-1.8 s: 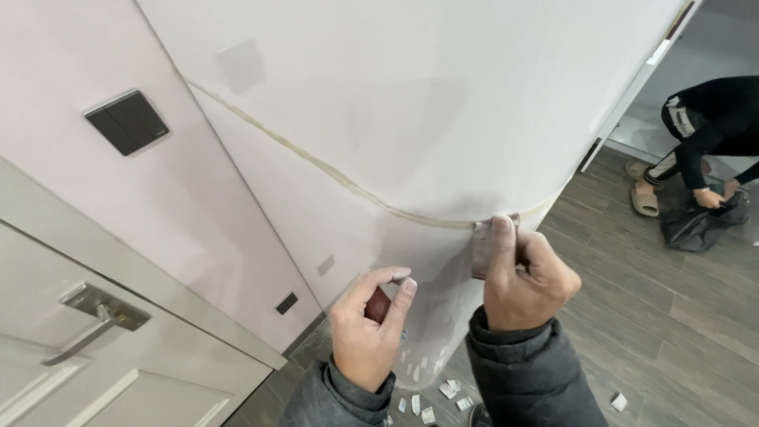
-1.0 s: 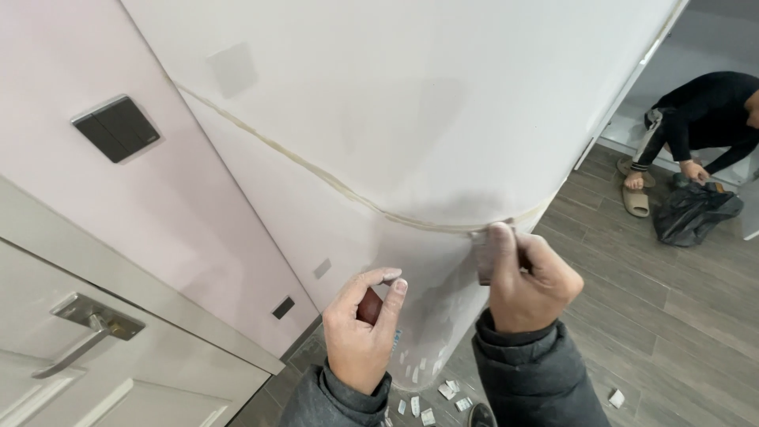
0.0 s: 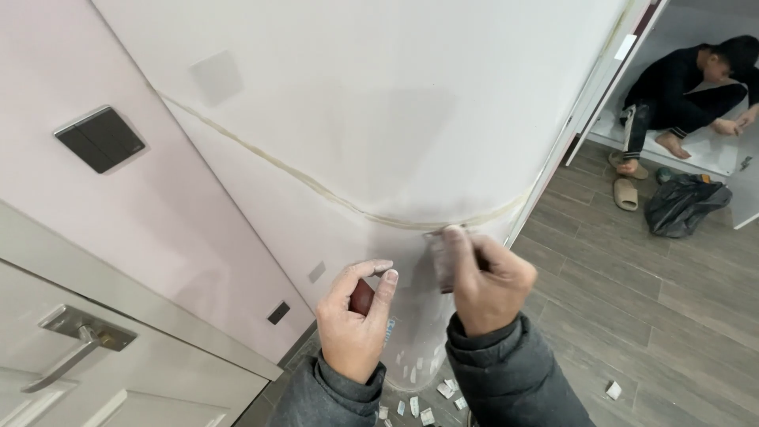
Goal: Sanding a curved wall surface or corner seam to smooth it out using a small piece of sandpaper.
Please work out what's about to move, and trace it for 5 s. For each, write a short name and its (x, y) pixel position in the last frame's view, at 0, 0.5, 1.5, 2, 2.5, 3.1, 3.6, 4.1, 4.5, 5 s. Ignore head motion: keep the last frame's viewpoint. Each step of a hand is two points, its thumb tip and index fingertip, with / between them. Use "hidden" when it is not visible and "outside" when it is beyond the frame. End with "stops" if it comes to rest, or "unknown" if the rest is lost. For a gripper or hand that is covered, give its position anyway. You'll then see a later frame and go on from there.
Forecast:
worn grey sandpaper piece: (444, 259) (434, 258) (483, 247) (423, 263) (433, 275) (463, 249) (442, 252) (443, 252) (461, 250) (436, 255)
red-brown sandpaper with blue-printed backing: (363, 298) (358, 297) (356, 299) (379, 299) (388, 288) (370, 287) (355, 292) (348, 297) (351, 298) (347, 292)
left hand: (391, 275)/(391, 269) (386, 273)/(387, 267) (382, 273)/(383, 267) (412, 275)/(403, 255) (422, 263)/(424, 262) (402, 262)/(399, 251) (384, 267)/(382, 261) (377, 271)/(376, 266) (381, 271)/(381, 268) (375, 265)/(376, 262)
right hand: (451, 232)/(441, 238) (449, 230)/(443, 253) (502, 213)/(488, 250) (431, 244)/(427, 274) (448, 264)/(451, 247) (480, 224)/(477, 236) (455, 231)/(448, 235) (457, 230)/(451, 243) (476, 225)/(468, 238) (449, 232)/(460, 270)

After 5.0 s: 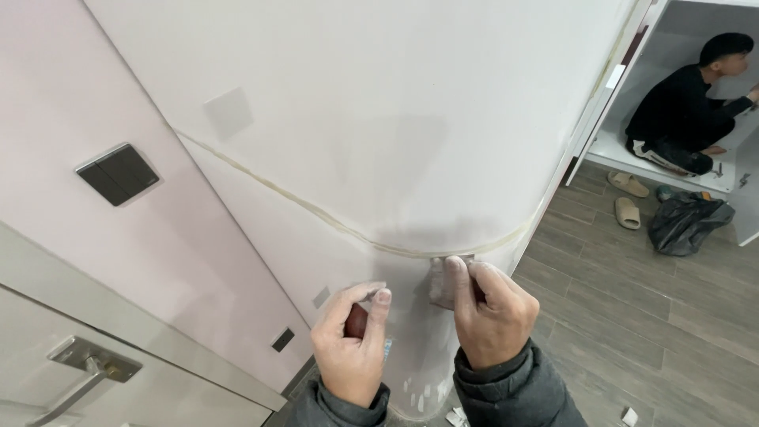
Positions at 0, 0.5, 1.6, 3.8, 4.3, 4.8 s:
worn grey sandpaper piece: (442, 282) (477, 273) (461, 274) (514, 322) (498, 302) (462, 309)
red-brown sandpaper with blue-printed backing: (356, 321) (373, 336) (353, 336) hidden (445, 342) (409, 322)
left hand: (383, 294)/(384, 291) (366, 293)/(384, 287) (374, 309)/(385, 309) (454, 397)/(444, 379) (482, 309)/(459, 290) (455, 295)/(439, 283)
right hand: (454, 260)/(466, 297) (497, 247)/(490, 266) (478, 251)/(468, 269) (507, 311)/(539, 324) (494, 296)/(500, 292) (477, 312)/(486, 296)

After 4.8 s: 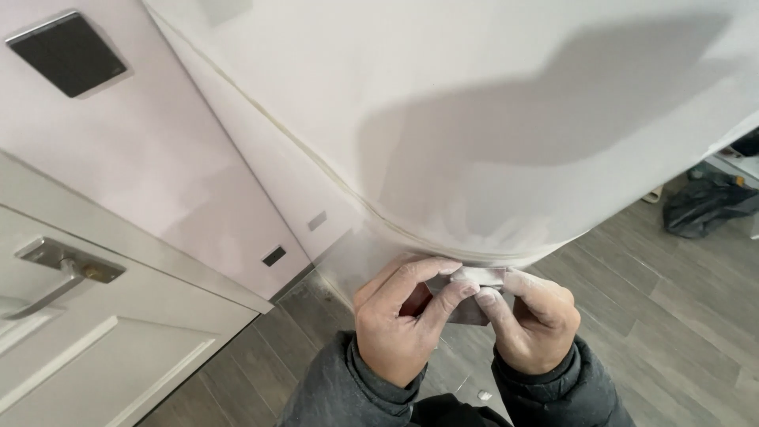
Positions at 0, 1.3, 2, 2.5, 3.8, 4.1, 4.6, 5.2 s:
worn grey sandpaper piece: (472, 291) (482, 334) (562, 275) (568, 247) (542, 249) (561, 244) (557, 241) (524, 247)
red-brown sandpaper with blue-printed backing: (414, 302) (423, 333) (394, 326) (395, 319) (399, 324) (400, 322) (414, 325) (416, 321)
left hand: (471, 282)/(455, 265) (475, 315)/(467, 324) (436, 309)/(434, 310) (437, 303)/(435, 306) (440, 307)/(438, 314) (441, 307)/(441, 313) (459, 311)/(455, 317) (456, 305)/(455, 312)
right hand: (484, 290)/(498, 276) (489, 312)/(483, 305) (544, 260)/(553, 254) (565, 244)/(566, 239) (534, 250)/(541, 245) (557, 235)/(565, 234) (557, 237)/(563, 234) (515, 248)/(531, 239)

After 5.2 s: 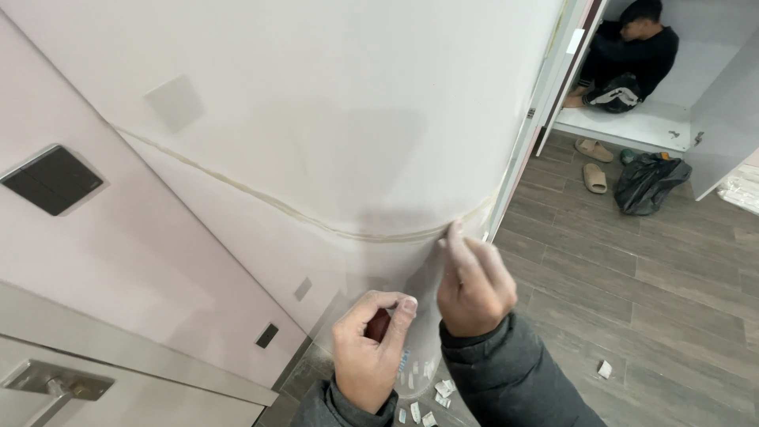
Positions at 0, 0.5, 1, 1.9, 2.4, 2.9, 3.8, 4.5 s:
worn grey sandpaper piece: (451, 236) (489, 251) (422, 254) (418, 262) (435, 261) (428, 262) (492, 230) hidden
red-brown sandpaper with blue-printed backing: (378, 325) (346, 321) (334, 328) (348, 319) (336, 325) (327, 330) (344, 323) (424, 327)
left hand: (409, 301)/(412, 309) (363, 292)/(371, 301) (350, 298)/(361, 305) (369, 290)/(380, 298) (352, 297)/(363, 302) (347, 299)/(355, 306) (362, 294)/(371, 303) (430, 353)/(430, 290)
right hand: (446, 240)/(453, 227) (468, 236)/(484, 237) (414, 256)/(415, 249) (405, 251)/(409, 249) (423, 245)/(428, 250) (416, 250)/(420, 250) (484, 214)/(483, 231) (530, 286)/(543, 257)

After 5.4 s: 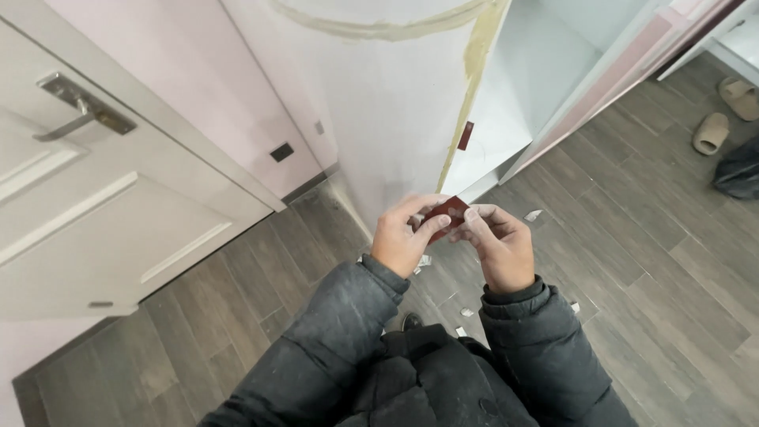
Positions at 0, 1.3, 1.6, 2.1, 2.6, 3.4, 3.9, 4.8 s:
red-brown sandpaper with blue-printed backing: (446, 217) (459, 216) (453, 210) (410, 185) (430, 87) (420, 58) (410, 61) (426, 61)
left hand: (453, 216)/(446, 200) (457, 210)/(449, 200) (440, 196)/(440, 194) (397, 152)/(401, 161) (351, 141)/(365, 140) (341, 151)/(350, 151) (346, 151)/(350, 154) (326, 113)/(303, 53)
right hand: (468, 212)/(464, 215) (461, 204)/(464, 206) (443, 197)/(449, 197) (418, 167)/(417, 157) (425, 81)/(417, 102) (422, 45)/(410, 63) (403, 50)/(402, 76) (425, 51)/(415, 66)

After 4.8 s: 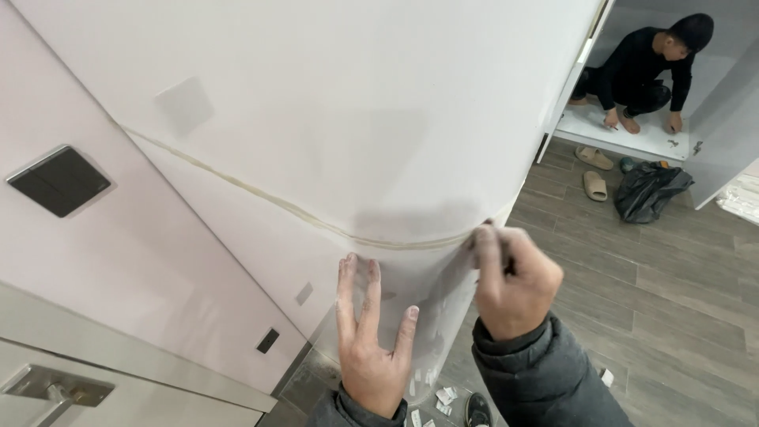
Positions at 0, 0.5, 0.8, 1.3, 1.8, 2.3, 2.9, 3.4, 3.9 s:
red-brown sandpaper with blue-printed backing: (486, 236) (505, 231) (505, 233) (507, 230) (505, 231) (505, 232) (493, 242) (482, 243) (477, 247)
right hand: (485, 230)/(475, 241) (498, 226)/(502, 252) (497, 229)/(497, 255) (504, 222)/(506, 255) (500, 224)/(503, 259) (500, 227)/(497, 255) (486, 233)/(497, 271) (474, 235)/(492, 274) (466, 239)/(494, 280)

